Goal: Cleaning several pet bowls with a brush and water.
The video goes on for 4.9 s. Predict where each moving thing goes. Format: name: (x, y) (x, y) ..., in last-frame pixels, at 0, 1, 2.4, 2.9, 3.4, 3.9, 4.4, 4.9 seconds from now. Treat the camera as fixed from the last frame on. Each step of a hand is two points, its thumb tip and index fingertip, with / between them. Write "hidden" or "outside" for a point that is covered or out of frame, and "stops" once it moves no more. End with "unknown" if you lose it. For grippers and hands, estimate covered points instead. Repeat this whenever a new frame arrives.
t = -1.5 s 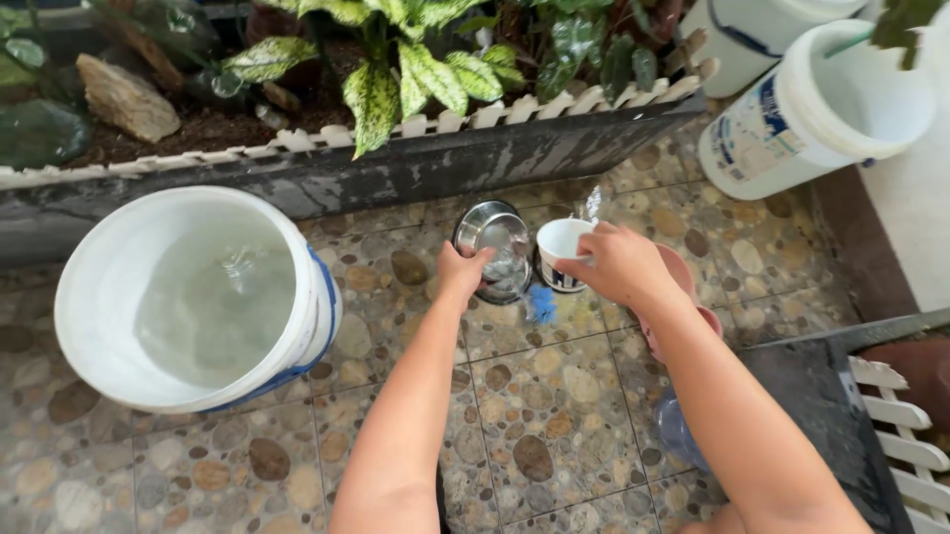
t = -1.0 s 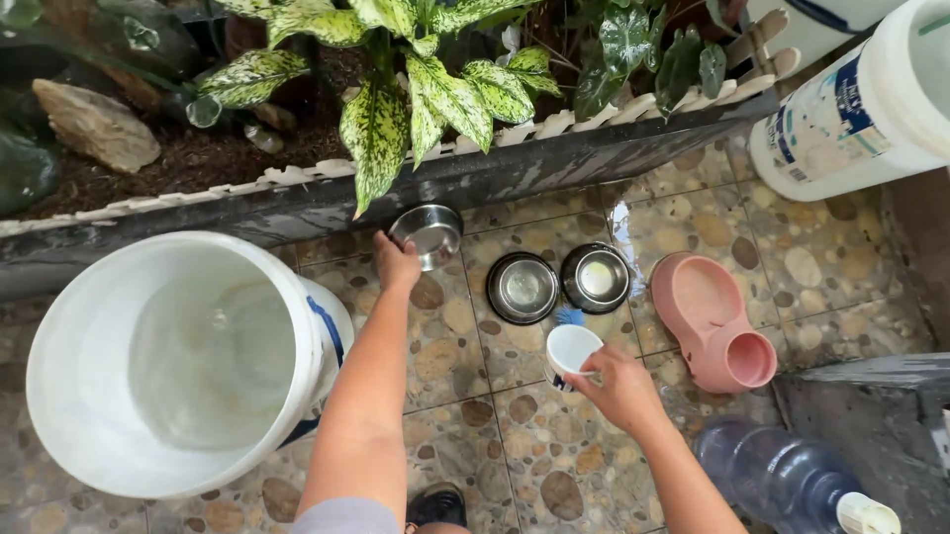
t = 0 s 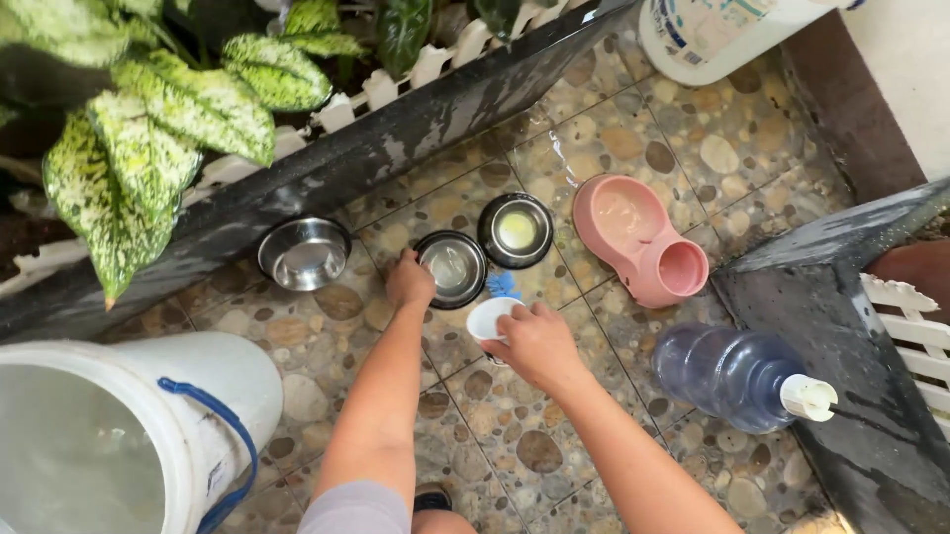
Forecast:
stainless steel pet bowl: (448, 268) (476, 302) (472, 350) (467, 352) (483, 341) (472, 327) (492, 343) (498, 338)
small white plastic cup: (493, 320) (618, 335) stops
blue scrub brush: (502, 285) (502, 285) (481, 326) (490, 337) (504, 310) (517, 303) (494, 291) (511, 276)
left hand: (425, 262)/(414, 253) (458, 292)/(453, 289) (439, 341)/(441, 329) (440, 337)/(449, 341) (441, 328)/(460, 335) (431, 321)/(447, 333) (465, 327)/(470, 330) (464, 323)/(468, 324)
right hand: (486, 347)/(504, 333) (592, 329)/(610, 298) (509, 362)/(514, 349) (525, 367)/(535, 355) (541, 354)/(554, 344) (546, 346)/(558, 334) (532, 336)/(543, 331) (533, 326)/(545, 318)

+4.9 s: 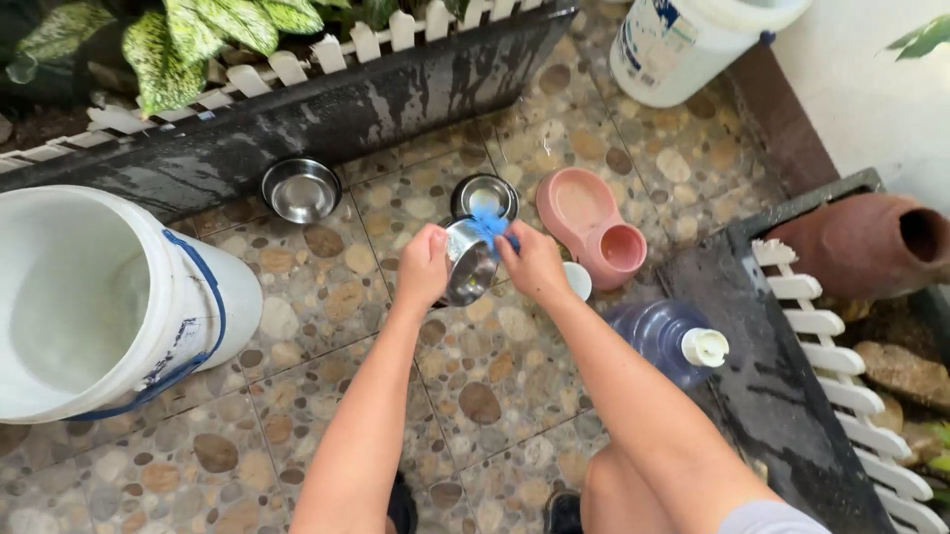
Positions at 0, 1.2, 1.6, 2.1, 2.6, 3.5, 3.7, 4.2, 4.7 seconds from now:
stainless steel pet bowl: (468, 264) (462, 269) (461, 275) (427, 229) (418, 226) (479, 276) (469, 279) (446, 245) (440, 245)
blue scrub brush: (488, 224) (477, 229) (481, 236) (478, 256) (469, 254) (487, 223) (472, 239) (442, 283) (466, 276)
left hand: (437, 231)/(441, 240) (412, 224)/(451, 249) (425, 234)/(439, 247) (375, 224)/(394, 227) (368, 230)/(387, 234) (485, 260)/(461, 226) (446, 240)/(444, 224) (415, 226)/(416, 213) (395, 224)/(405, 213)
right hand: (493, 241)/(505, 239) (488, 236)/(499, 233) (491, 250)/(501, 244) (484, 266)/(496, 265) (477, 268)/(489, 264) (494, 236)/(484, 238) (486, 247)/(496, 242) (461, 296)/(466, 293) (477, 284)/(483, 278)

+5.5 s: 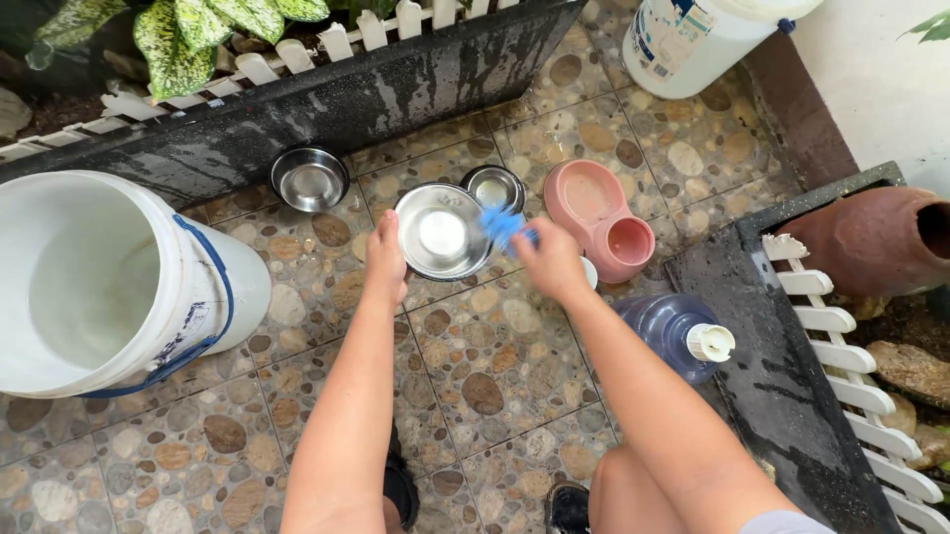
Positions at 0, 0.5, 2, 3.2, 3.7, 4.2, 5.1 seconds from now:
stainless steel pet bowl: (442, 231) (485, 267) (455, 253) (449, 217) (469, 200) (485, 205) (330, 218)
small white plastic cup: (588, 273) (588, 273) (588, 273) (533, 237) (472, 165) (473, 121) (410, 225)
blue scrub brush: (502, 227) (505, 212) (512, 228) (524, 240) stops
left hand: (389, 212)/(405, 211) (470, 222)/(496, 238) (415, 222)/(432, 246) (444, 207)/(453, 209) (461, 185)/(472, 190) (449, 185)/(463, 194) (321, 214)/(286, 192)
right hand: (509, 245)/(518, 240) (503, 234)/(500, 235) (522, 239)/(533, 241) (549, 269)/(561, 255) (506, 207)/(504, 202) (513, 183)/(515, 180) (458, 272)/(474, 261)

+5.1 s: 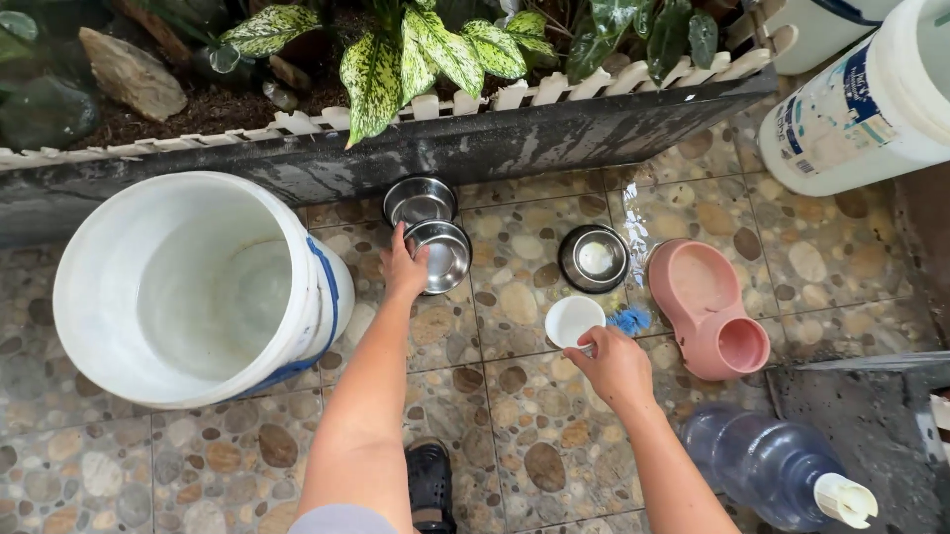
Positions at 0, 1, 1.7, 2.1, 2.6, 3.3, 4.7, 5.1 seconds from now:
stainless steel pet bowl: (594, 258) (594, 258) (594, 258) (594, 258) (594, 258) (591, 343) (593, 359) (641, 335)
small white plastic cup: (574, 323) (336, 246) (251, 312) (199, 284) (613, 300) (709, 423) (722, 452) (722, 452)
blue scrub brush: (628, 322) (628, 322) (628, 322) (628, 322) (628, 322) (628, 322) (657, 377) (693, 348)
left hand: (428, 250)/(400, 220) (419, 258)/(367, 232) (429, 303)/(426, 277) (450, 271)/(456, 259) (572, 319)/(571, 285) (587, 326)/(574, 298) (592, 321)/(589, 332) (646, 295)/(648, 303)
right hand: (567, 353)/(585, 345) (379, 292)/(386, 264) (304, 301)/(301, 300) (276, 307)/(282, 290) (598, 345)/(610, 337) (684, 450)/(701, 444) (625, 378)/(646, 382) (700, 369)/(713, 359)

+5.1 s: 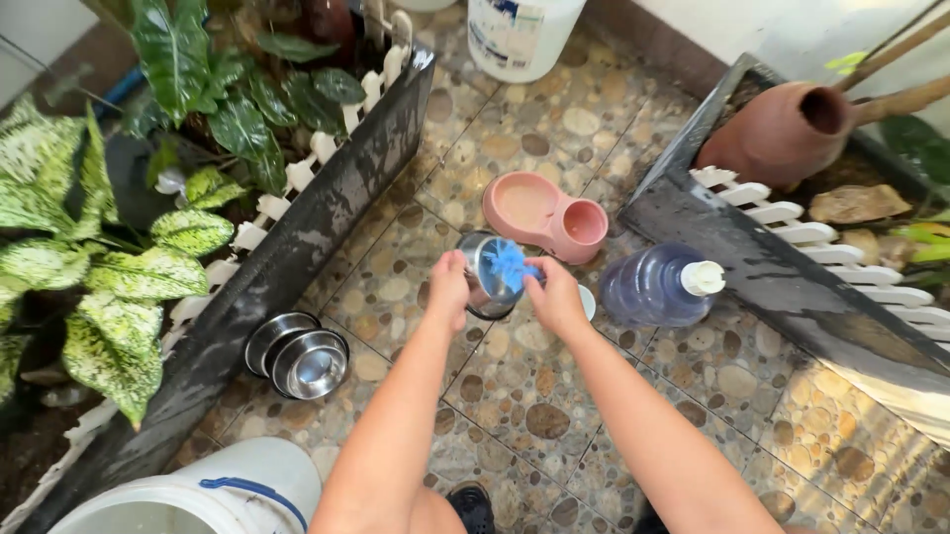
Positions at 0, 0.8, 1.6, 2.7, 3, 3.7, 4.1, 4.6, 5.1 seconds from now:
stainless steel pet bowl: (488, 273) (475, 267) (461, 266) (440, 259) (423, 243) (450, 240) (460, 262) (414, 246) (448, 250)
blue scrub brush: (506, 266) (487, 266) (483, 291) (492, 254) (479, 271) (445, 272) (455, 218) (470, 279) (485, 229)
left hand: (456, 251)/(467, 252) (444, 266)/(454, 261) (430, 262)/(444, 258) (393, 260)/(411, 264) (382, 264)/(390, 246) (405, 250)/(422, 237) (409, 250)/(428, 256) (362, 269)/(380, 263) (393, 254)/(415, 259)
right hand: (525, 273)/(528, 257) (510, 275)/(505, 267) (507, 291)/(502, 283) (499, 265)/(498, 257) (492, 293)/(493, 286) (472, 286)/(468, 276) (480, 232)/(478, 220) (485, 301)/(485, 296) (508, 249)/(508, 238)

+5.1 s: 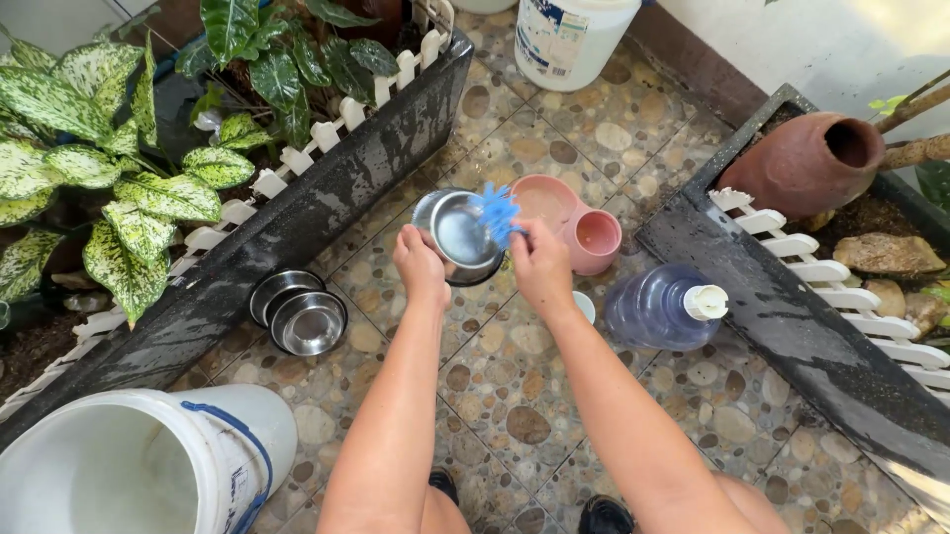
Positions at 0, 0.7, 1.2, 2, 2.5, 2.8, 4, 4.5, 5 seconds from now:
stainless steel pet bowl: (460, 234) (458, 237) (503, 232) (458, 235) (464, 215) (465, 225) (480, 232) (475, 236) (474, 236)
blue scrub brush: (494, 212) (478, 255) (479, 245) (482, 229) (452, 245) (508, 239) (481, 242) (476, 254) (466, 255)
left hand: (405, 226)/(425, 234) (408, 223)/(428, 237) (453, 234)/(459, 227) (479, 249)/(444, 196) (429, 222)/(447, 220) (427, 221)/(442, 223) (443, 227)/(459, 229) (443, 229)/(457, 236) (439, 230)/(456, 240)
right hand: (512, 233)/(515, 223) (507, 262)/(501, 250) (502, 259)/(502, 244) (490, 248)/(494, 231) (476, 254)/(468, 241) (526, 249)/(521, 242) (507, 254)/(498, 240) (503, 269)/(492, 255) (496, 274)/(481, 264)

